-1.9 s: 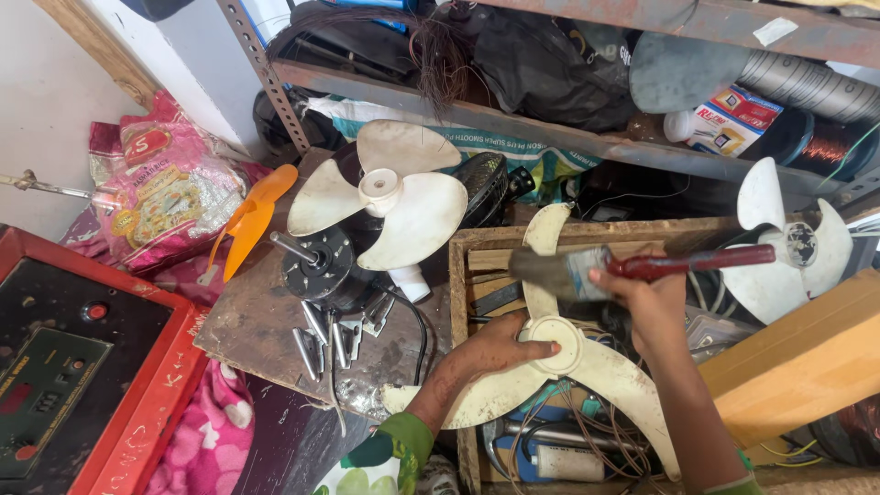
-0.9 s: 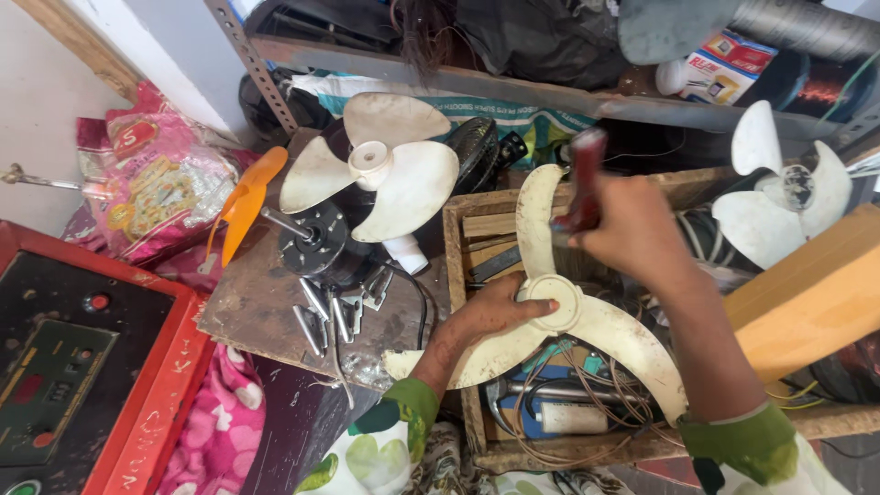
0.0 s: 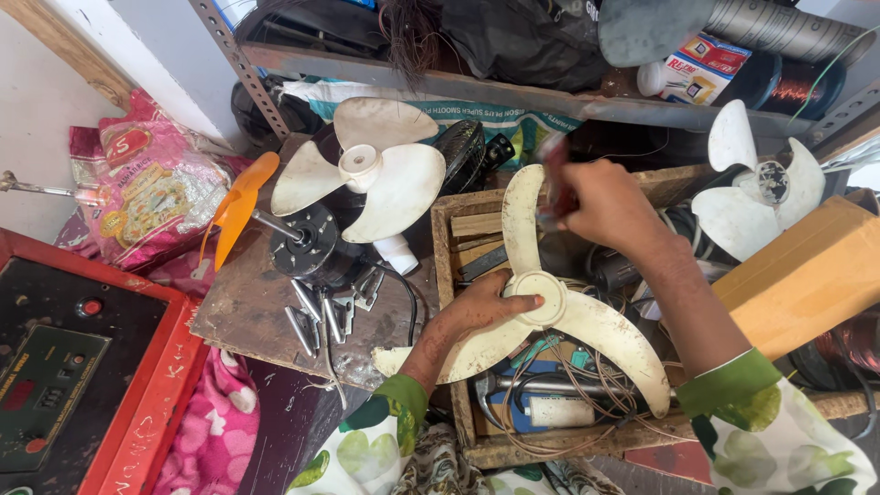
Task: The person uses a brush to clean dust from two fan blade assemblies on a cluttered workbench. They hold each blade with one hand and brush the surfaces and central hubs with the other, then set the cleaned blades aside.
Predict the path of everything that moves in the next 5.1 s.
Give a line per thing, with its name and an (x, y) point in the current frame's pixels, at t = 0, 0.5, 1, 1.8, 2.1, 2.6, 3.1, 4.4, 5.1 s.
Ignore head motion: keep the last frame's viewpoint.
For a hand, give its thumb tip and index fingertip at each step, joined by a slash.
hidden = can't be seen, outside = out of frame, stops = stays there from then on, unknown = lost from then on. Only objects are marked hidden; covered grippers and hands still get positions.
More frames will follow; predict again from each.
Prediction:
paintbrush with dark red handle: (557, 199) (552, 197) (568, 191) (559, 175) (618, 182) (814, 151) (800, 163) (579, 335) (608, 305)
cream fan with three narrow curved blades: (535, 300) (534, 297) (537, 291) (533, 286) (530, 285) (519, 198) (491, 224) (512, 247) (512, 245)
left hand: (541, 302)/(530, 285) (540, 299)/(528, 282) (542, 291)/(531, 274) (538, 287)/(530, 273) (537, 286)/(528, 265) (521, 217)/(501, 152) (477, 248)/(511, 219) (478, 277)/(516, 209) (481, 273)/(515, 209)
right hand: (552, 224)/(563, 198) (537, 230)/(545, 200) (563, 236)/(569, 201) (543, 212)/(561, 167) (596, 202)/(617, 175) (795, 168)/(863, 137) (764, 171)/(826, 144) (556, 329)/(552, 330) (582, 314)/(583, 303)

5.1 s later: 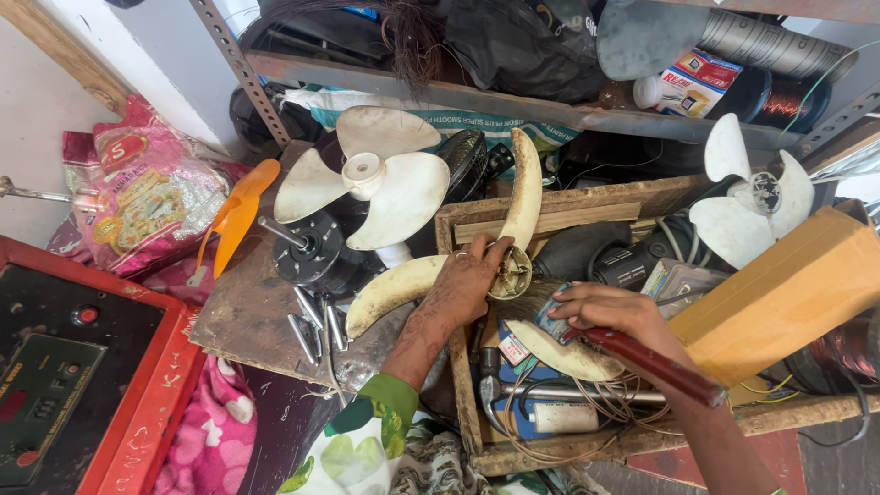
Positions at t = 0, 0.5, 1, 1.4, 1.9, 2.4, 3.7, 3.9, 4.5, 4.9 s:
paintbrush with dark red handle: (598, 334) (611, 298) (625, 286) (602, 351) (581, 331) (602, 297) (505, 300) (506, 253) (452, 224) (462, 283)
cream fan with three narrow curved blades: (506, 272) (506, 268) (492, 267) (485, 268) (498, 266) (496, 254) (486, 247) (481, 247) stops
left hand: (477, 300)/(509, 238) (479, 295)/(509, 234) (462, 290)/(494, 231) (464, 305)/(479, 221) (484, 299)/(476, 240) (475, 298)/(472, 228) (423, 293)/(403, 248) (423, 294)/(401, 250) (317, 274)/(341, 257) (295, 284)/(318, 267)
right hand: (573, 343)/(575, 332) (595, 308)/(596, 302) (604, 283)/(616, 273) (574, 340)/(577, 341) (556, 331)/(564, 328) (590, 293)/(594, 295) (474, 296)/(484, 281) (483, 259)/(497, 220) (433, 234)/(434, 210) (436, 303)/(431, 271)

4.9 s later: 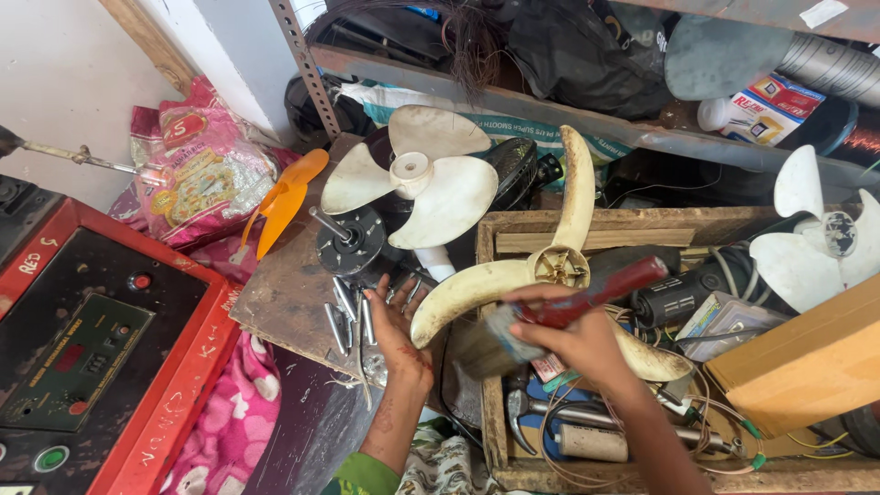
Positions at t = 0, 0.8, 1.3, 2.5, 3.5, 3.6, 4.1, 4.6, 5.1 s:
paintbrush with dark red handle: (547, 316) (605, 203) (620, 201) (567, 274) (567, 274) (567, 274) (561, 278) (627, 239) (643, 247)
cream fan with three narrow curved blades: (558, 272) (560, 293) (559, 296) (549, 304) (537, 307) (537, 307) (532, 302) stops
left hand: (368, 291)/(387, 273) (438, 299)/(445, 301) (445, 295)/(435, 288) (537, 319)/(539, 268) (571, 296)/(586, 284) (569, 292)/(581, 280) (506, 275)/(508, 242) (540, 335)/(519, 259) (521, 344)/(516, 267)
right hand: (512, 330)/(509, 296) (578, 206)/(572, 179) (597, 214)/(591, 180) (569, 269)/(548, 233) (562, 292)/(553, 253) (561, 293)/(555, 256) (560, 303)/(540, 267) (616, 265)/(622, 236) (619, 251)/(621, 224)

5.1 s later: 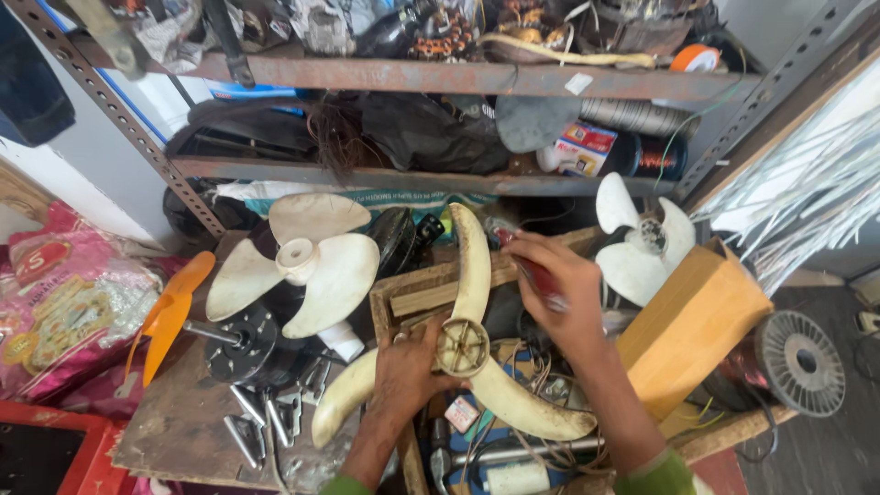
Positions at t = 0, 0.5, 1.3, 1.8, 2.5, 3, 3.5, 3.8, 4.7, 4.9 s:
paintbrush with dark red handle: (529, 264) (719, 239) (754, 215) (738, 234) (522, 278) (464, 302) (465, 319) (474, 307) (461, 340) (474, 346)
cream fan with three narrow curved blades: (461, 348) (492, 265) (599, 201) (580, 239) (520, 265) stops
white fan with three wide blades: (297, 258) (297, 258) (297, 258) (297, 258) (297, 258) (292, 271) (298, 258) (358, 303) (420, 281) (421, 283)
left hand: (468, 391)/(442, 315) (497, 302)/(462, 235) (602, 237)/(560, 197) (569, 279)/(543, 229) (395, 291)/(350, 255) (331, 291)/(284, 293) (323, 294)/(300, 277) (387, 360)/(352, 333) (417, 342)/(408, 312) (414, 328)/(407, 318)
right hand: (522, 273)/(515, 248) (684, 261)/(725, 248) (695, 244)/(712, 237) (693, 261)/(714, 248) (523, 287)/(530, 271) (484, 312)/(490, 296) (481, 324)/(487, 307) (495, 315)/(503, 298) (471, 347)/(475, 326) (463, 347)/(474, 321)

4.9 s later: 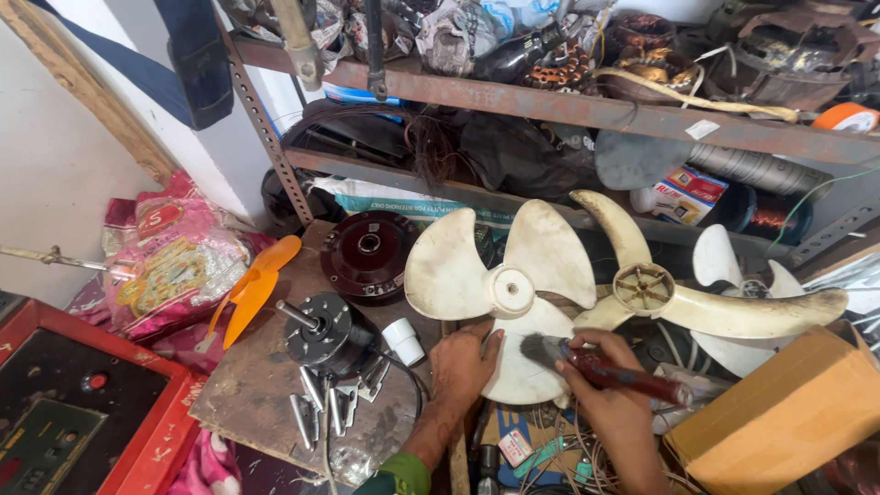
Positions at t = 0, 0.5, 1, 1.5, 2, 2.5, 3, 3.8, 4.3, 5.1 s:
paintbrush with dark red handle: (591, 364) (559, 361) (632, 368) (569, 395) (564, 388) (559, 379) (590, 417) (569, 425) (553, 396) (553, 417)
left hand: (499, 334)/(491, 322) (489, 334)/(490, 323) (490, 338)/(495, 321) (495, 337)/(498, 321) (499, 324)/(494, 333) (495, 321)/(490, 334) (488, 319)/(486, 317) (507, 338)/(495, 331) stops
right hand: (557, 363)/(572, 339) (552, 351)/(545, 319) (582, 369)/(594, 335) (549, 418)/(547, 385) (530, 386)/(526, 356) (541, 373)/(533, 344) (555, 413)/(538, 387) (554, 440)/(551, 412) (537, 406)/(542, 395) (538, 438)/(537, 409)

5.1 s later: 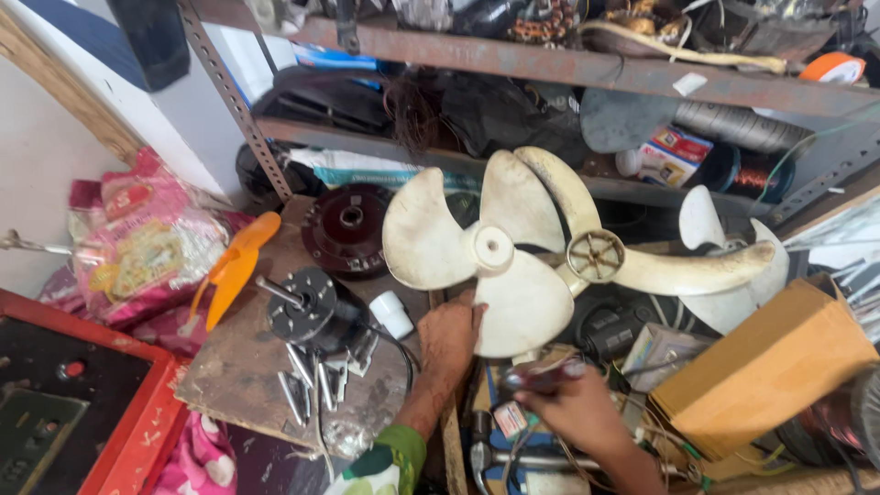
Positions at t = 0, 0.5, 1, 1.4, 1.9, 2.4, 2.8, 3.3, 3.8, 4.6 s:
paintbrush with dark red handle: (533, 378) (524, 381) (551, 304) (578, 288) (608, 239) (586, 237) (581, 246) (557, 215) (604, 206) (607, 216)
white fan with three wide blades: (492, 247) (494, 249) (491, 249) (474, 258) (472, 250) (508, 298) (506, 292) (506, 293) (507, 301) (508, 304)
left hand: (485, 305)/(473, 303) (482, 306)/(472, 302) (483, 305)/(472, 298) (481, 310)/(470, 302) (479, 308)/(475, 298) (490, 345)/(468, 331) (544, 347)/(475, 303) (515, 324)/(477, 318) (503, 329)/(474, 318) (505, 332)/(473, 316)
right hand: (518, 399)/(518, 371) (518, 371)/(506, 342) (523, 300)/(529, 298) (544, 304)/(557, 287) (563, 255)/(587, 244) (553, 262)/(574, 252) (550, 260)/(571, 242) (560, 206)/(562, 182) (576, 222)/(593, 201) (560, 227)/(575, 217)

